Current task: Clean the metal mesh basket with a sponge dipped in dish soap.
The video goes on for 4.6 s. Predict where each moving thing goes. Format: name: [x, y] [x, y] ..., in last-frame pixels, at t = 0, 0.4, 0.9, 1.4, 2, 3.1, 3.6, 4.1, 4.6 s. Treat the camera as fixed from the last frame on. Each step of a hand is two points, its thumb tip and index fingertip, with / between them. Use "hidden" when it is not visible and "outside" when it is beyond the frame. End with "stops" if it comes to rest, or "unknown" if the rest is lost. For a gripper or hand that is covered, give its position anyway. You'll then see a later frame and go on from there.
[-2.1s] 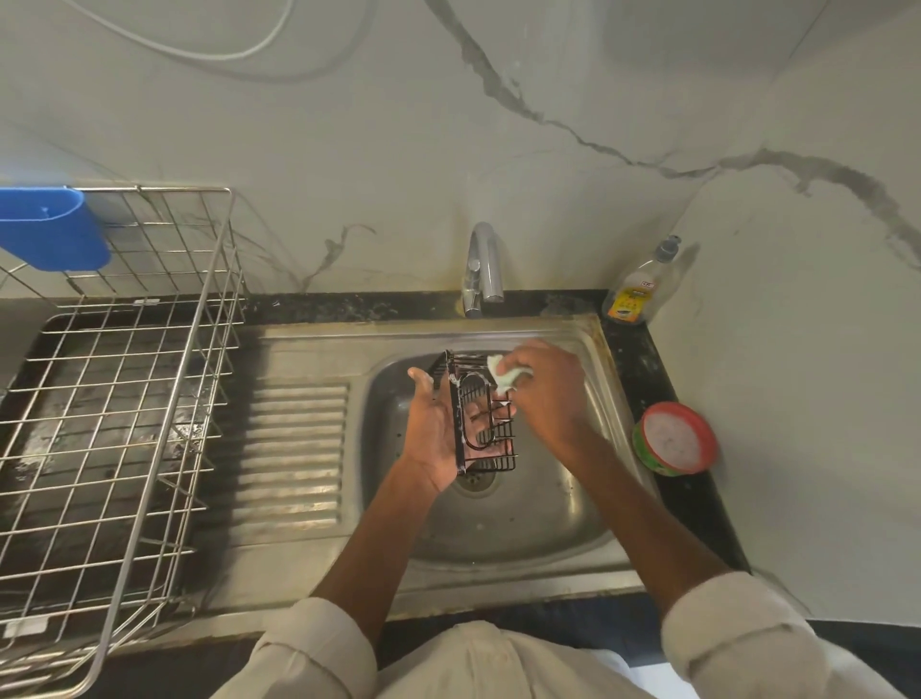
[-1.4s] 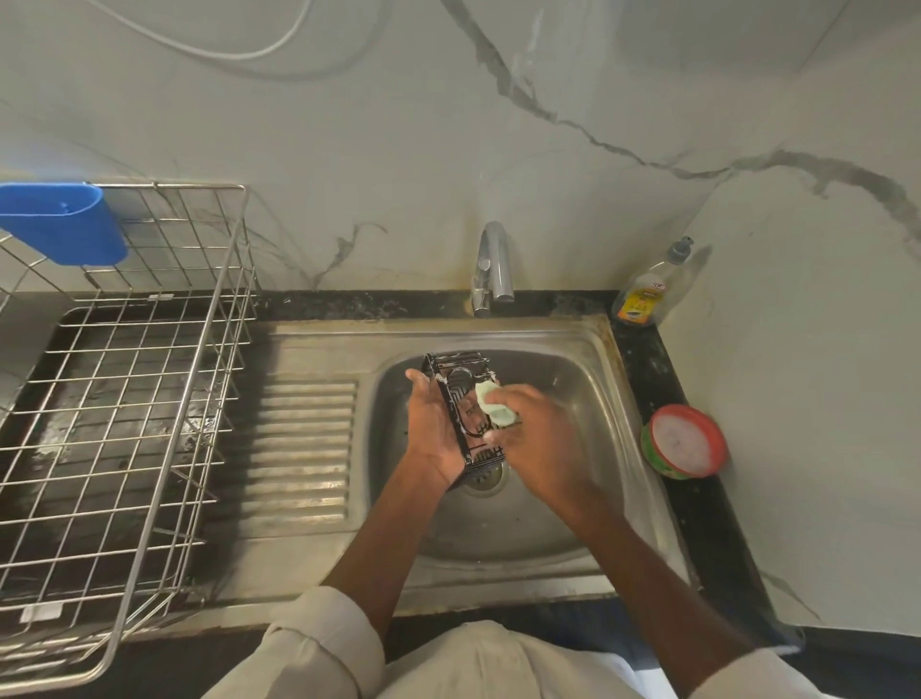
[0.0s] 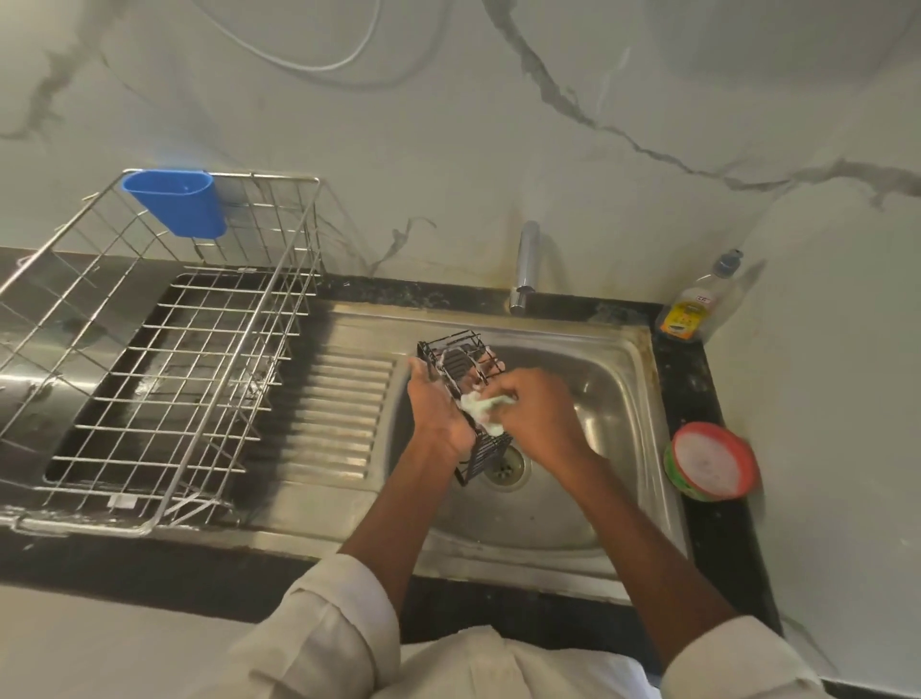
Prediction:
small black wire basket: [466, 396] [462, 387] [476, 391] [472, 402] [482, 380] [486, 392] [478, 387] [497, 389] [496, 397]
pale green sponge: [485, 411] [481, 392] [503, 386] [476, 414] [512, 352] [480, 355] [479, 377] [483, 332] [495, 341]
left hand: [412, 360]/[470, 362] [414, 338]/[459, 347] [431, 337]/[489, 347] [439, 345]/[476, 356] [432, 330]/[492, 355] [467, 348]/[508, 368] [455, 347]/[500, 363] [472, 347]/[514, 362] [479, 351]/[520, 373]
right hand: [498, 404]/[492, 382] [490, 409]/[475, 390] [510, 375]/[501, 360] [472, 419]/[470, 394] [520, 367]/[506, 349] [492, 357]/[478, 341] [478, 391]/[460, 375] [486, 332]/[479, 319] [503, 336]/[490, 322]

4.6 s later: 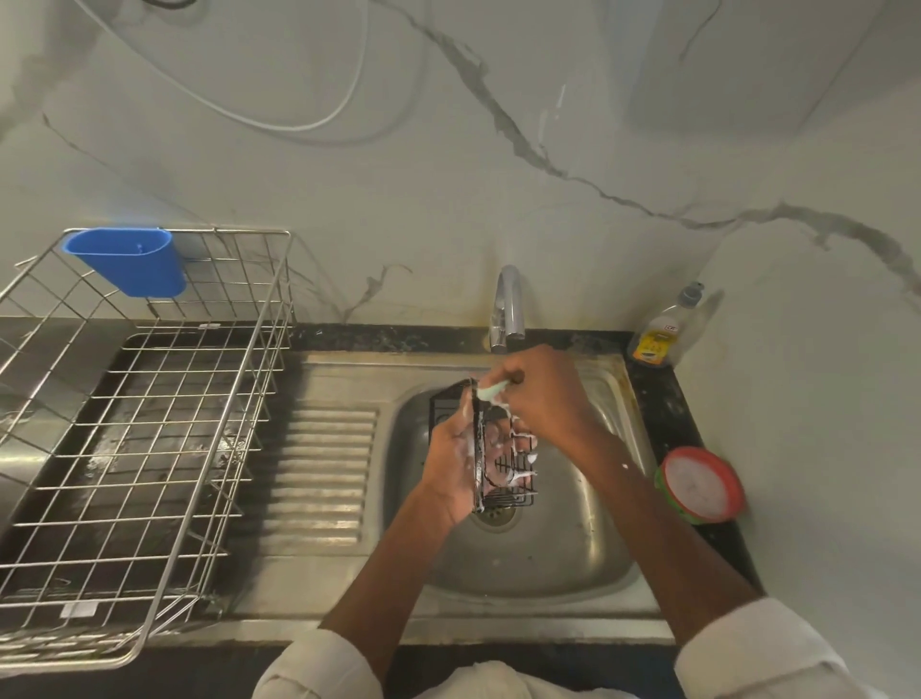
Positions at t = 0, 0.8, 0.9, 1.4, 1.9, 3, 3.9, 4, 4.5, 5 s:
small black wire basket: [497, 447] [495, 436] [490, 435] [498, 438] [473, 422] [474, 428] [489, 427] [487, 430] [461, 413] [478, 424]
pale green sponge: [494, 392] [515, 393] [516, 434] [503, 373] [499, 406] [504, 439] [481, 360] [470, 363] [497, 416] [527, 419]
left hand: [474, 401]/[517, 420] [451, 381]/[509, 403] [451, 380]/[512, 401] [465, 382]/[516, 398] [430, 371]/[498, 382] [423, 378]/[479, 385] [453, 373]/[509, 385] [453, 373]/[506, 385] [410, 364]/[477, 371] [449, 388]/[477, 397]
right hand: [500, 387]/[487, 374] [527, 420]/[508, 405] [529, 449]/[510, 434] [501, 371]/[484, 361] [518, 421]/[499, 403] [505, 429]/[491, 415] [486, 358]/[473, 345] [489, 359]/[474, 345] [508, 419]/[487, 405] [529, 429]/[527, 406]

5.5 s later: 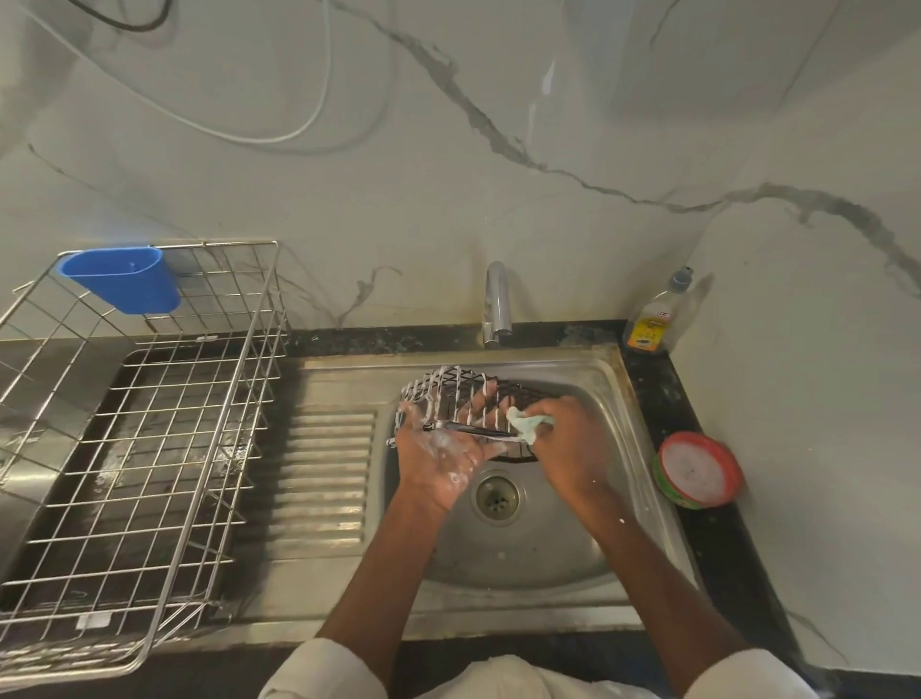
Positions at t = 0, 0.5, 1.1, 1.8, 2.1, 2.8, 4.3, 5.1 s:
small black wire basket: [475, 412] [474, 419] [459, 416] [468, 419] [461, 420] [452, 413] [464, 405] [477, 423]
pale green sponge: [527, 424] [473, 402] [466, 419] [468, 379] [476, 413] [470, 405] [482, 416] [486, 382]
left hand: [413, 402]/[487, 401] [423, 400]/[495, 416] [416, 396]/[477, 400] [419, 390]/[473, 406] [418, 392]/[478, 412] [403, 396]/[449, 416] [389, 406]/[428, 394] [380, 389]/[442, 391]
right hand: [543, 428]/[525, 409] [509, 412]/[484, 398] [486, 424]/[468, 403] [489, 392]/[467, 375] [487, 414]/[471, 399] [478, 423]/[470, 409] [483, 429]/[469, 410] [499, 381]/[492, 369]

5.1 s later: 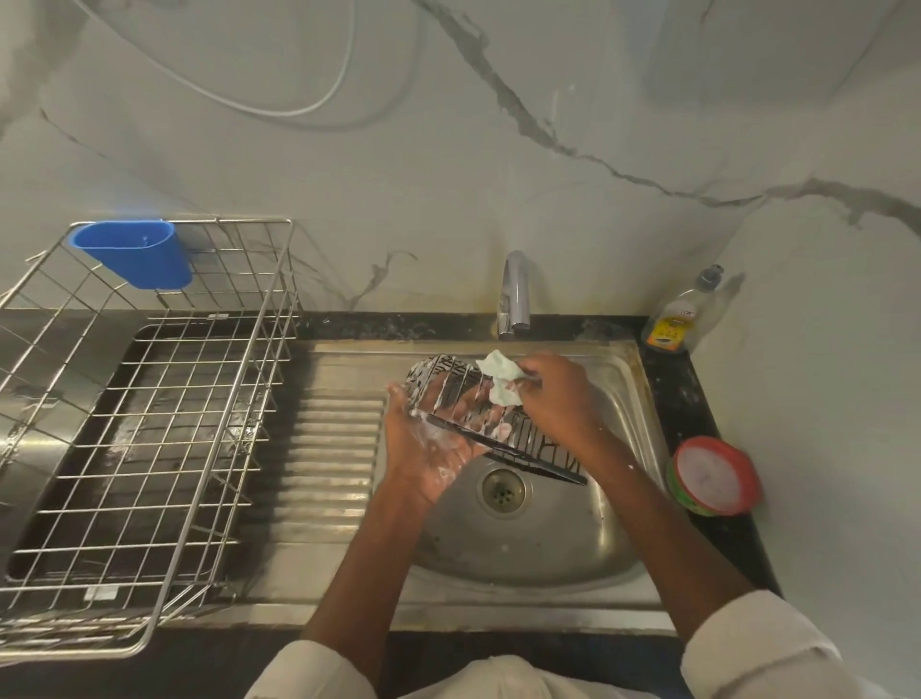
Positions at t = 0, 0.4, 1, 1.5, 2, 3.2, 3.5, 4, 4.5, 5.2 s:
small black wire basket: [489, 418] [496, 437] [481, 424] [479, 443] [478, 440] [472, 430] [470, 420] [468, 422] [456, 425] [445, 419]
pale green sponge: [501, 378] [511, 380] [507, 396] [481, 407] [465, 396] [489, 374] [509, 401] [464, 383] [458, 404] [488, 408]
left hand: [392, 378]/[454, 383] [473, 384]/[490, 386] [468, 407]/[495, 416] [458, 403]/[500, 439] [452, 410]/[488, 427] [442, 406]/[480, 410] [439, 398]/[480, 403] [445, 399]/[486, 417] [437, 405]/[475, 411] [424, 402]/[466, 419]
right hand: [514, 377]/[507, 364] [517, 384]/[505, 376] [517, 404]/[508, 376] [467, 415]/[465, 391] [483, 395]/[466, 386] [502, 377]/[489, 358] [523, 409]/[511, 385] [469, 385]/[461, 362] [456, 401]/[448, 385] [481, 407]/[472, 390]

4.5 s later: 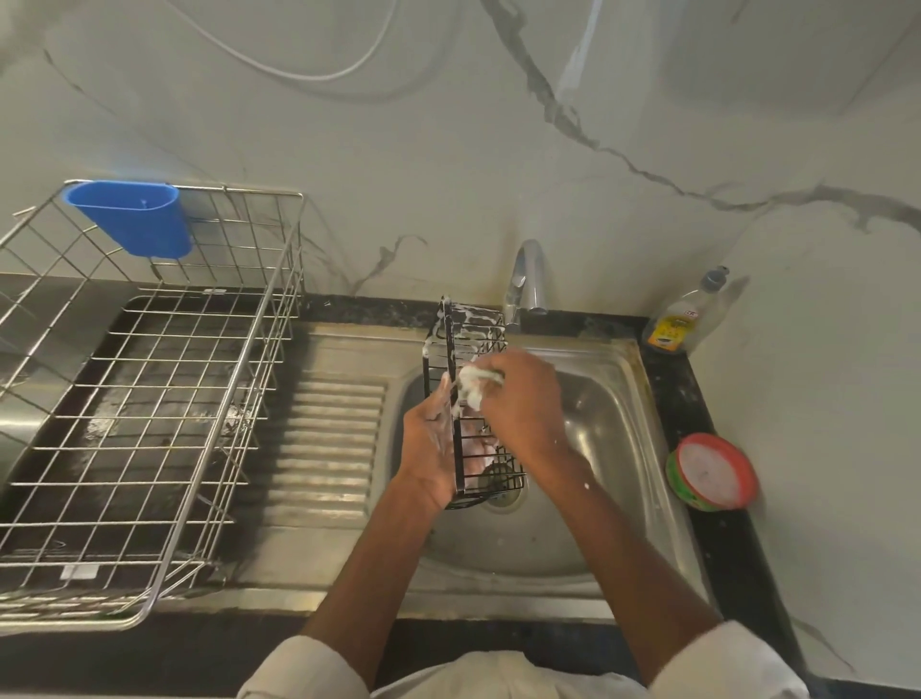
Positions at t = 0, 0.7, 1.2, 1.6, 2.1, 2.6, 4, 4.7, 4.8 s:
small black wire basket: [472, 406] [460, 400] [444, 397] [460, 402] [451, 396] [463, 402] [465, 404] [461, 402] [462, 397]
pale green sponge: [475, 385] [503, 391] [486, 383] [464, 363] [456, 405] [463, 399] [502, 402] [518, 389] [476, 387]
left hand: [452, 385]/[493, 392] [439, 382]/[481, 400] [411, 379]/[452, 381] [443, 382]/[480, 393] [433, 384]/[474, 390] [456, 394]/[485, 400] [442, 378]/[471, 383] [431, 368]/[473, 379] [433, 365]/[480, 381]
right hand: [473, 382]/[465, 365] [496, 389]/[488, 372] [490, 380]/[479, 362] [474, 358]/[469, 333] [473, 409]/[457, 386] [476, 405]/[457, 384] [508, 407]/[494, 387] [506, 384]/[501, 362] [486, 390]/[478, 367]

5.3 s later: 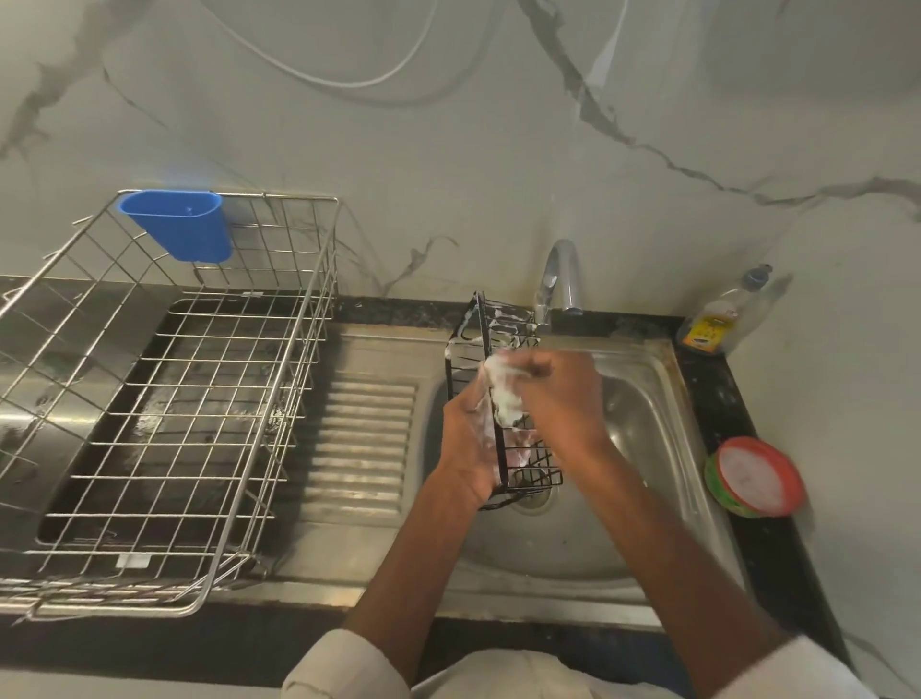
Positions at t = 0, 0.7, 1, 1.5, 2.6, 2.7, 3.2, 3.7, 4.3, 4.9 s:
small black wire basket: [501, 399] [492, 395] [494, 395] [505, 424] [530, 416] [518, 415] [480, 403] [493, 414] stops
pale green sponge: [505, 388] [536, 382] [503, 400] [556, 395] [525, 318] [508, 314] [531, 406] [521, 374] [522, 402] [536, 407]
left hand: [488, 374]/[525, 386] [465, 361]/[496, 364] [474, 367]/[508, 374] [496, 369]/[525, 385] [553, 468]/[529, 392] [540, 467]/[520, 393] [511, 460]/[488, 389] [519, 466]/[491, 395] [443, 384]/[498, 380] [459, 386]/[495, 386]
right hand: [518, 374]/[508, 350] [542, 376]/[537, 351] [528, 393]/[519, 372] [551, 406]/[549, 383] [532, 319]/[523, 302] [518, 318]/[509, 298] [533, 410]/[525, 388] [528, 375]/[524, 355] [533, 398]/[523, 375] [551, 397]/[540, 386]

